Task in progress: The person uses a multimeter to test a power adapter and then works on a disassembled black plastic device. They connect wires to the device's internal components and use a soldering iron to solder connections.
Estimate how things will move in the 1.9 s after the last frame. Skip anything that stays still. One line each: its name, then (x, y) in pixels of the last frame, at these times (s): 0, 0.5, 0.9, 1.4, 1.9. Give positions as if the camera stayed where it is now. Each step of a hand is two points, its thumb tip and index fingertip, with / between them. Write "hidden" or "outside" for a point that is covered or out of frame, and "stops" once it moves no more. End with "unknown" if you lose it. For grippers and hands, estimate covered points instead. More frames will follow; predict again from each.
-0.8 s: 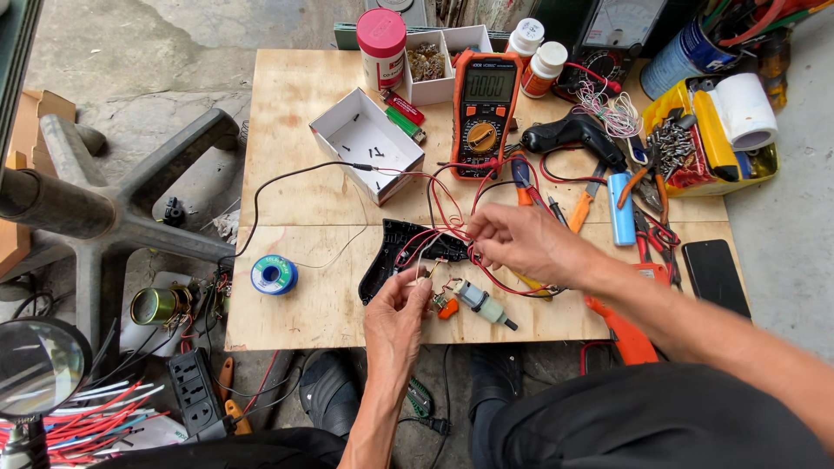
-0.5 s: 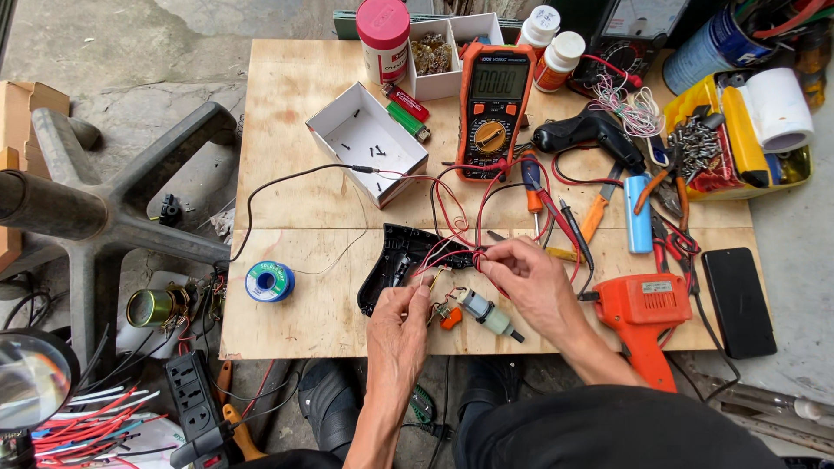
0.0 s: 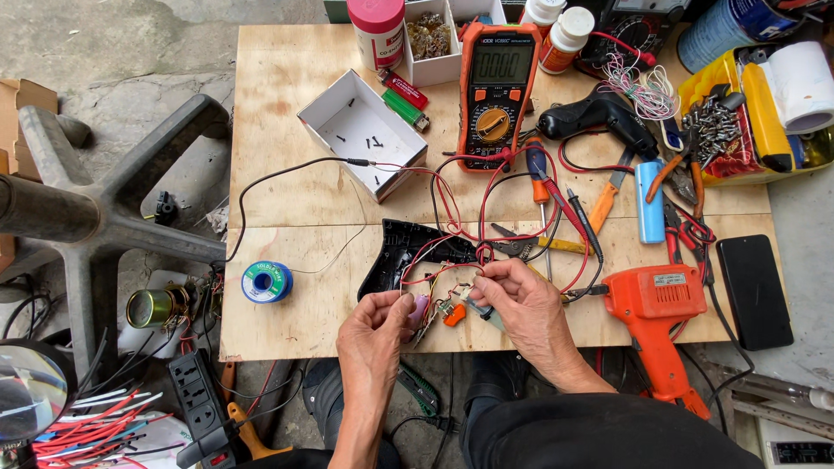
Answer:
thin red and black wires: (444, 240) (458, 269) (460, 262) (444, 249) (440, 252)
left hand: (408, 297)/(410, 300) (432, 301)/(430, 300) (447, 297)/(450, 292) (405, 285)/(408, 283) (402, 290)/(400, 289)
right hand: (479, 282)/(480, 279) (491, 270)/(493, 266) (486, 268)/(488, 267) (479, 279)/(481, 272) (473, 289)/(471, 280)

